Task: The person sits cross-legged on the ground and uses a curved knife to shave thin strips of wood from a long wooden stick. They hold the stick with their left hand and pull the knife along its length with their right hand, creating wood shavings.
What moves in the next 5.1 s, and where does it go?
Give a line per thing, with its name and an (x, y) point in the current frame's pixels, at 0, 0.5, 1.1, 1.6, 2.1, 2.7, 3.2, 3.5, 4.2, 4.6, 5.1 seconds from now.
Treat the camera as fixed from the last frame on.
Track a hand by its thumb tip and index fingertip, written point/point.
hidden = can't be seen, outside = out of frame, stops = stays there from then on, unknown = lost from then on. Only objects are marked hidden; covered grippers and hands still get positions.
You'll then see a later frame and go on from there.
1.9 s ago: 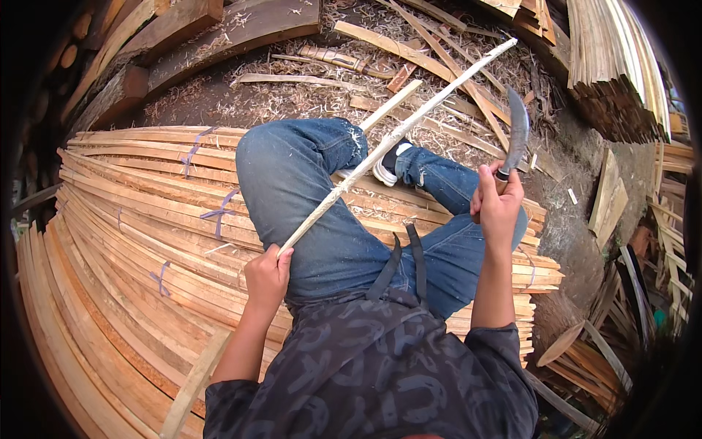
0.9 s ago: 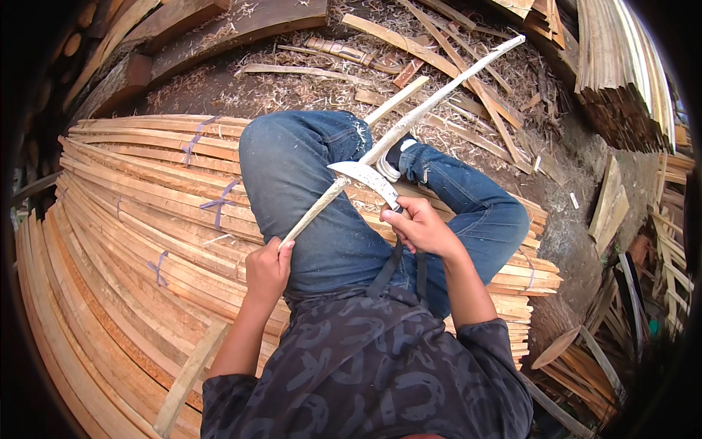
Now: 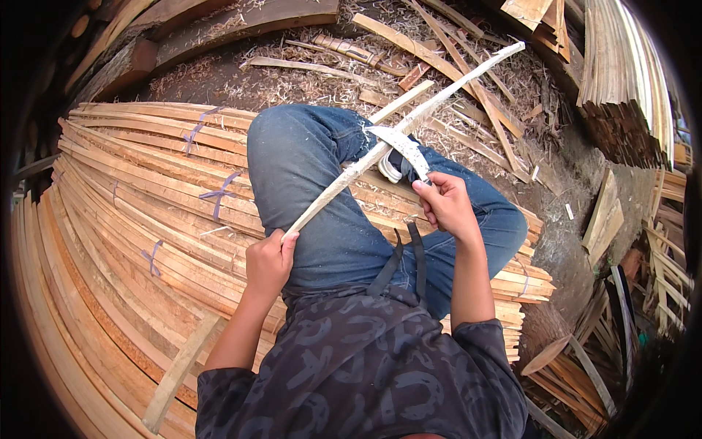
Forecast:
pale whittled wooden stick: (406, 125) (407, 132) (397, 120) (400, 116) (408, 113) (415, 123) (410, 115) (416, 115) (317, 52) outside outside
curved knife: (415, 158) (505, 184) (406, 148) (408, 146) (373, 165) (389, 156) (465, 185) (463, 175) (454, 165) (461, 165) (476, 177)
left hand: (296, 233)/(284, 248) (292, 235)/(281, 248) (300, 233)/(289, 250) (300, 230)/(290, 247) (300, 228)/(289, 246) (303, 225)/(285, 245) (294, 222)/(281, 245) (281, 215)/(273, 245) (250, 233)/(250, 249) (280, 185)/(279, 193) (376, 202)/(384, 214)
right hand: (416, 183)/(418, 196) (487, 198)/(493, 199) (415, 168)/(422, 163) (414, 165)/(421, 162) (384, 179)/(397, 184) (390, 175)/(404, 180) (463, 185)/(453, 196) (451, 173)/(448, 185) (438, 171)/(444, 184) (452, 168)/(453, 181) (477, 183)/(461, 199)

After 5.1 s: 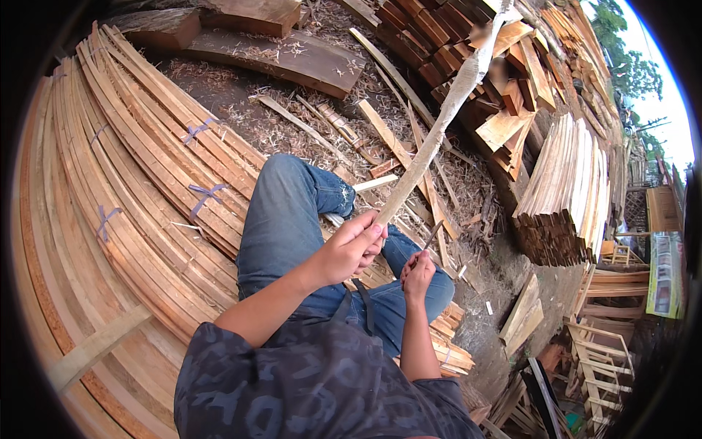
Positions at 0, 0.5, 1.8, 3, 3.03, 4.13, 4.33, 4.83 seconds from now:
pale whittled wooden stick: (461, 88) (459, 118) (471, 170) (473, 168) (472, 168) (472, 170) (474, 169) (472, 189)
curved knife: (427, 246) (423, 229) (437, 253) (425, 259) (426, 258) (440, 249) (442, 248) (436, 273)
left hand: (380, 228)/(381, 239) (390, 244)/(401, 243) (399, 264)/(397, 282) (401, 276)/(400, 281) (401, 275)/(399, 280) (398, 281)/(395, 282) (396, 287)/(392, 289) (398, 277)/(392, 294)
right hand: (427, 250)/(411, 262) (416, 238)/(443, 249) (430, 257)/(439, 272) (416, 264)/(439, 276) (417, 261)/(441, 273) (429, 253)/(455, 265) (443, 246)/(462, 260) (430, 276)/(440, 292)

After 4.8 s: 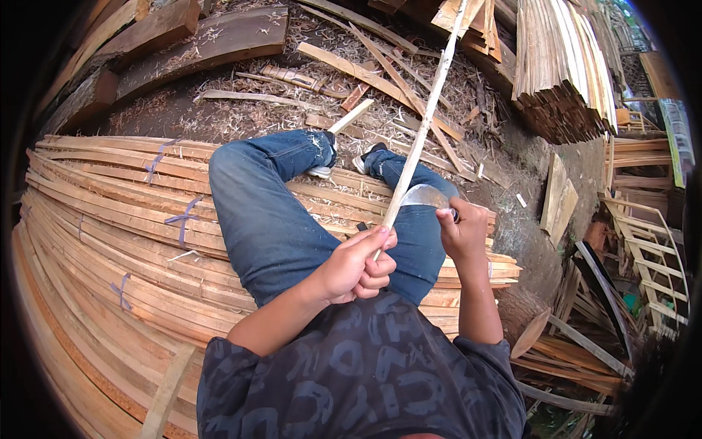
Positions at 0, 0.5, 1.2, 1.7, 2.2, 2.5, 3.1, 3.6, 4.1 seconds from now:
pale whittled wooden stick: (437, 88) (462, 115) (476, 138) (442, 87) (474, 118) (432, 111) (477, 144) (436, 121) (462, 110)
curved knife: (437, 200) (492, 148) (512, 141) (419, 209) (503, 143) (444, 207) (499, 154) (431, 204) (478, 200)
left hand: (384, 227)/(383, 249) (395, 246)/(390, 269) (401, 258)/(393, 279) (381, 231)/(383, 249) (401, 262)/(398, 282) (389, 236)/(385, 261) (399, 260)/(391, 283) (399, 244)/(394, 267) (402, 243)/(402, 263)
right hand: (428, 208)/(450, 219) (485, 154)/(492, 175) (499, 153)/(502, 178) (427, 216)/(440, 221) (496, 157)/(500, 170) (431, 210)/(447, 224) (484, 168)/(485, 175) (442, 197)/(446, 207) (470, 196)/(474, 209)

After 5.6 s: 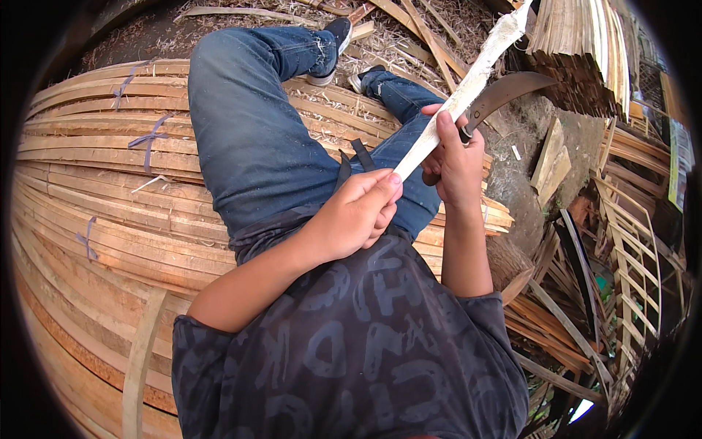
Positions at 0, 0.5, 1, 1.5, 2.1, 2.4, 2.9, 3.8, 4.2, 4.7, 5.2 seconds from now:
pale whittled wooden stick: (485, 64) (434, 53) (442, 54) (489, 95) (445, 75) (420, 69) (417, 72) (468, 112) (452, 99) (449, 109) (477, 130)
curved knife: (485, 104) (438, 146) (483, 133) (526, 109) (459, 127) (449, 115) (451, 112) (503, 111) (462, 128) (481, 152) (521, 150)
left hand: (396, 172)/(386, 203) (403, 151)/(407, 179) (411, 152)/(408, 187) (425, 184)/(418, 219) (417, 157)/(410, 182) (404, 144)/(400, 171) (406, 159)/(407, 177) (411, 192)/(407, 211) (410, 176)/(401, 195) (415, 173)/(405, 199) (420, 185)/(406, 217)
right hand: (435, 118)/(430, 130) (446, 141)/(453, 152) (476, 130)/(483, 146) (508, 115)/(505, 126) (464, 138)/(471, 132) (457, 128)/(464, 129) (465, 119)/(471, 120) (495, 128)/(499, 136) (465, 147)/(470, 148) (470, 158)/(476, 166) (498, 153)/(495, 165)

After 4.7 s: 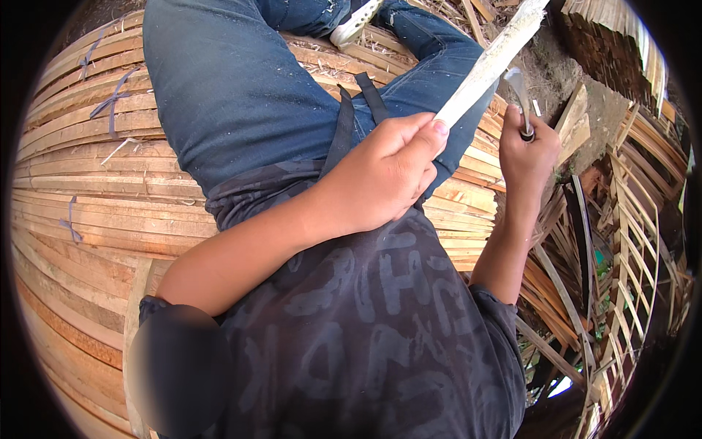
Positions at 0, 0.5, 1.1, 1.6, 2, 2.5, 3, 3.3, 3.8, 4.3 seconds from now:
pale whittled wooden stick: (508, 44) (545, 82) (508, 69) (467, 52) (511, 77) (497, 71) outside outside outside outside
curved knife: (523, 108) (570, 118) (563, 108) (473, 94) (567, 97) (523, 79) (470, 97) stops
left hand: (446, 126)/(428, 161) (453, 145)/(428, 192) (435, 130)/(411, 180) (432, 109)/(409, 163) (432, 136)/(408, 188) (427, 142)/(406, 188) (330, 16)/(325, 55) (269, 14)/(271, 45) outside outside
right hand: (510, 112)/(515, 123) (542, 113)/(536, 126) (542, 104)/(537, 115) (481, 109)/(488, 101) (548, 101)/(546, 112) (513, 91)/(513, 102) (468, 105)/(468, 114) (470, 100)/(467, 106) stops

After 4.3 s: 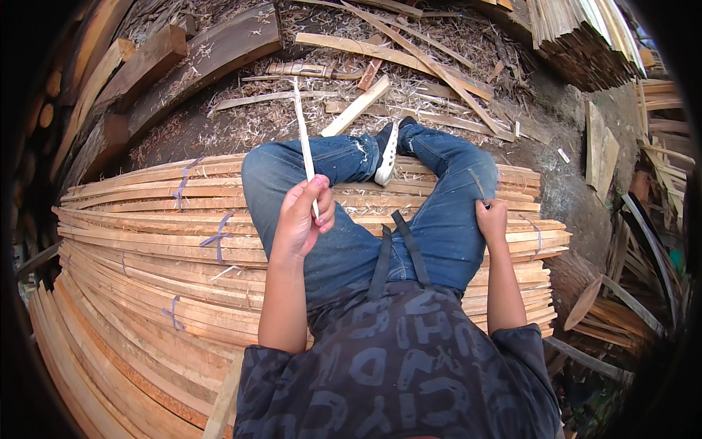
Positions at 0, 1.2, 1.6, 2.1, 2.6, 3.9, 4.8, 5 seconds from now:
pale whittled wooden stick: (301, 121) (208, 148) (196, 141) (203, 151) (229, 119) stops
curved knife: (483, 194) (488, 194) (489, 191) (489, 208) hidden (492, 213) (518, 97) (527, 98)
long rough wooden slat: (276, 95) (276, 95) (276, 95) (276, 95) (283, 93) (256, 86) (317, 114) (329, 126)
left hand: (317, 176)/(326, 190) (211, 155)/(225, 152) (204, 150)/(217, 147) (239, 166)/(238, 176) (283, 102)/(285, 98) (284, 98)/(272, 90) (264, 156)/(244, 125) (284, 170)/(265, 134)
right hand: (478, 201)/(481, 206) (481, 199)/(483, 208) (484, 199)/(486, 208) (481, 208)/(491, 221) (505, 231)/(514, 240) (485, 208)/(491, 222) (480, 100)/(488, 79) (490, 92)/(503, 77)

